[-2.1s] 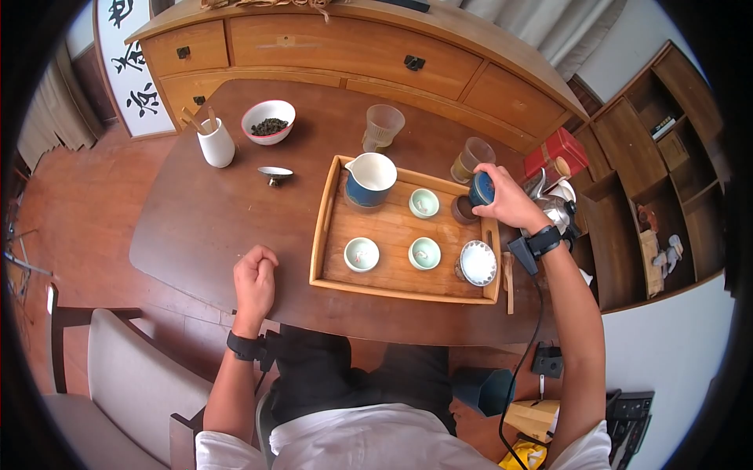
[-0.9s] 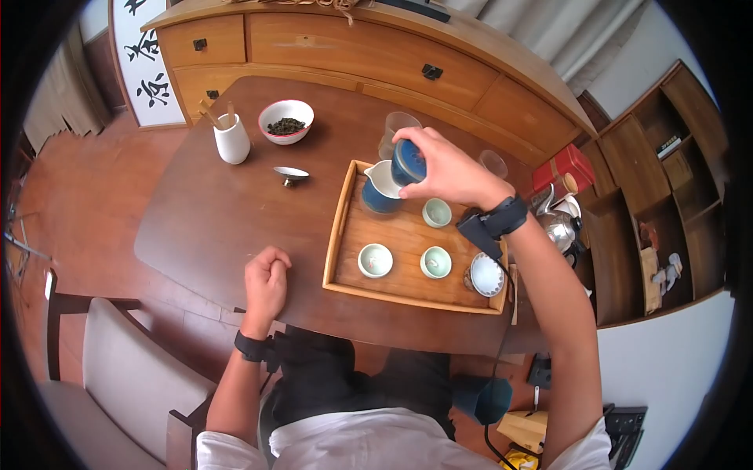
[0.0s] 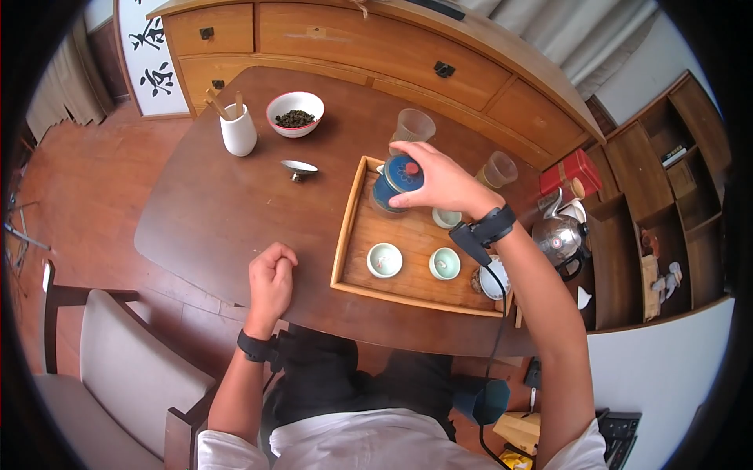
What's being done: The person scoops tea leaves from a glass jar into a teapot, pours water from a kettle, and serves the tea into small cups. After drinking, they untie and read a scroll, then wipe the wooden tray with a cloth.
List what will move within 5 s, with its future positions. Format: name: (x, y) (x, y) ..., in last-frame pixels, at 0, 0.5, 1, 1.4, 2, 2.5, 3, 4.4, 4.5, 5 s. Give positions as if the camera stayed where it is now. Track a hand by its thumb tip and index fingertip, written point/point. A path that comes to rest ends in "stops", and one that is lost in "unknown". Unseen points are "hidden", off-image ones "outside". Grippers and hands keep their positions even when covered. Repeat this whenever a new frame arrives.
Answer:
blue lid with red knob: (405, 173) (424, 161) (495, 276) stops
steel gooseneck kettle: (558, 240) (558, 240) (558, 240) (558, 240) (557, 244) (558, 231) (518, 218) (532, 215) stops
right hand: (396, 202)/(395, 149) (432, 166)/(434, 160) (503, 280)/(505, 271) (547, 268)/(557, 251) (577, 253)/(580, 252) (600, 234)/(600, 226) (558, 212)/(563, 194) (564, 202)/(569, 182) stops

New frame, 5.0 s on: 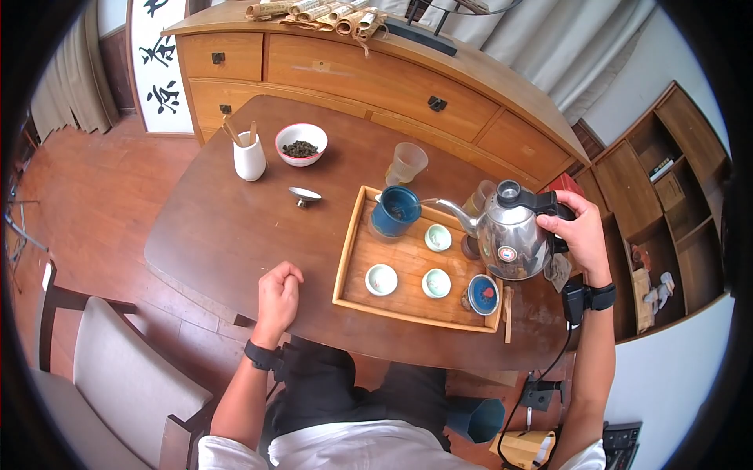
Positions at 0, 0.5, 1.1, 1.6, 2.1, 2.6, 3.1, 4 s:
steel gooseneck kettle: (513, 235) (510, 237) (509, 238) (508, 237) (497, 237) (538, 247) (546, 261) (552, 250)
right hand: (540, 220)/(545, 202) (536, 221)/(540, 203) (534, 222)/(538, 204) (536, 222)/(541, 207) (527, 227)/(532, 210) (569, 246)/(570, 237) (564, 267)/(568, 264) (492, 300)/(492, 288)

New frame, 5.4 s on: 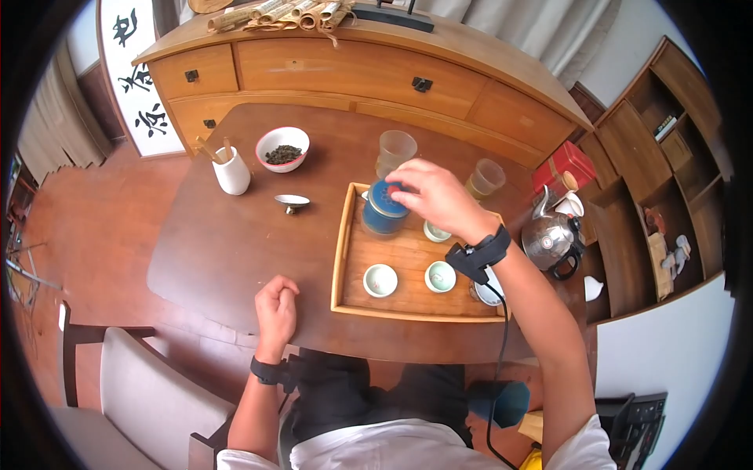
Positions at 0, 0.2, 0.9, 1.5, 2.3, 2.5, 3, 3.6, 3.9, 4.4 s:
blue lid with red knob: (389, 196) (390, 196) (390, 196) (390, 196) (390, 196) (390, 196) (390, 196) (390, 196) (390, 196) (399, 182)
small brown clay cup: (478, 231) (478, 231) (478, 229) (504, 204) (511, 165) (508, 164) (499, 166) (475, 229) stops
right hand: (401, 195)/(396, 179) (456, 195)/(454, 175) (474, 245)/(479, 214) (497, 220)/(501, 194) (512, 178)/(514, 153) (512, 177)/(509, 149) (506, 177)/(496, 152) (477, 242)/(474, 213) (432, 209)/(429, 185) (406, 178)/(403, 174)

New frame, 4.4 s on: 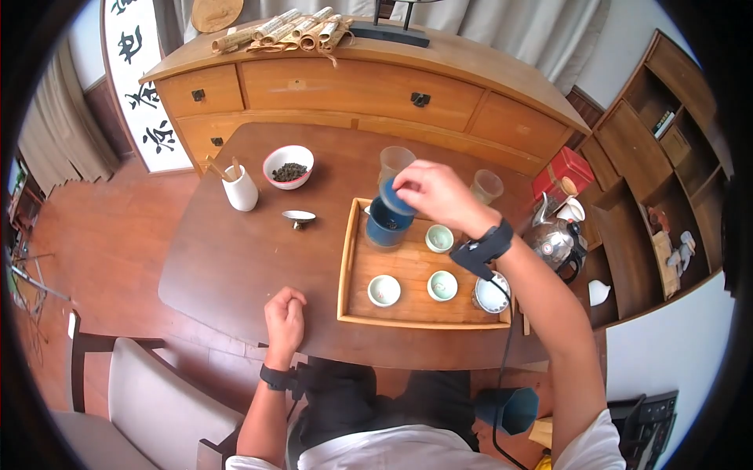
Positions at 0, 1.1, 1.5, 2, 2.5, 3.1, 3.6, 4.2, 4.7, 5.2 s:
blue lid with red knob: (399, 196) (492, 291) stops
steel gooseneck kettle: (553, 246) (553, 246) (553, 246) (553, 250) (553, 239) (499, 230) (500, 222) stops
right hand: (404, 193)/(401, 189) (498, 294)/(496, 285) (587, 253)/(597, 240) (572, 256)/(574, 253) (590, 237)/(591, 227) (526, 215)/(529, 194) (524, 203)/(526, 182) (525, 198)/(526, 175) (520, 199)/(522, 175) (517, 201)/(520, 177)

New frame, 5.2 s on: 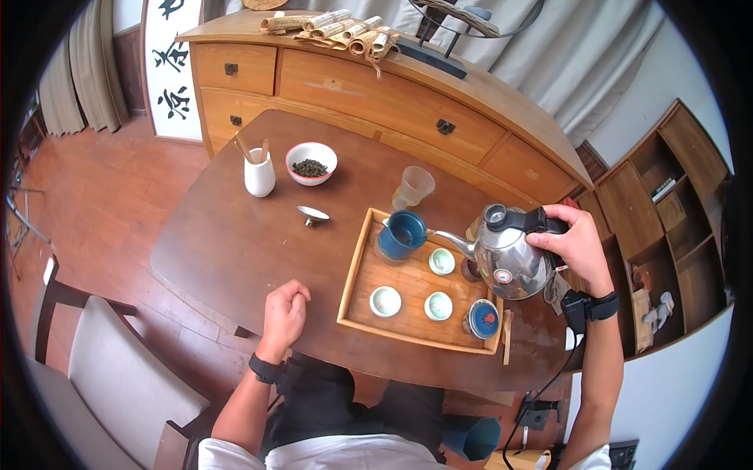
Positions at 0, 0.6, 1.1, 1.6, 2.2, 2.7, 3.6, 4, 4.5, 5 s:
blue lid with red knob: (484, 318) (484, 318) (484, 318) (484, 318) (484, 318) (484, 318) (407, 227) (406, 227) (402, 230) (399, 227)
steel gooseneck kettle: (512, 256) (508, 254) (493, 259) (530, 280) (543, 282) stops
right hand: (530, 240)/(535, 219) (527, 238)/(530, 219) (525, 250)/(529, 235) (565, 281)/(566, 274) (561, 292)/(563, 289) (510, 323)/(513, 308) (415, 225)/(412, 221) (406, 231)/(406, 211) (393, 248)/(393, 214) (392, 237)/(393, 215)

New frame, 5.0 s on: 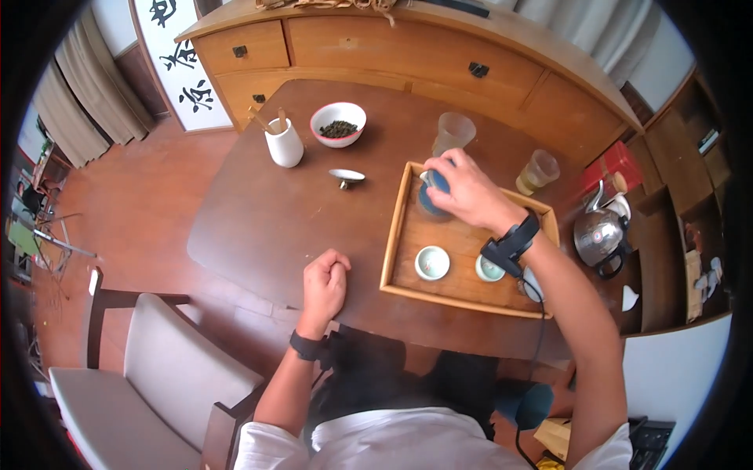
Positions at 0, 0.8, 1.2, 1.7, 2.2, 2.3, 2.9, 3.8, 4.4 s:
blue ceramic tea infuser: (437, 188) (437, 191) (439, 189) (442, 190) (442, 190) (442, 191) (440, 191) (439, 192) (533, 187)
blue lid with red knob: (440, 180) (439, 181) (443, 180) (445, 181) (445, 181) (445, 182) (443, 182) (444, 184) (540, 181)
blue teapot with white interior: (433, 197) (433, 200) (435, 199) (437, 199) (437, 199) (437, 199) (435, 200) (434, 199) (523, 195)
right hand: (431, 191)/(431, 167) (432, 189)/(431, 169) (432, 194)/(429, 169) (434, 195)/(429, 168) (435, 197)/(431, 168) (435, 197)/(431, 168) (435, 198)/(431, 169) (441, 213)/(431, 169) (533, 210)/(523, 164)

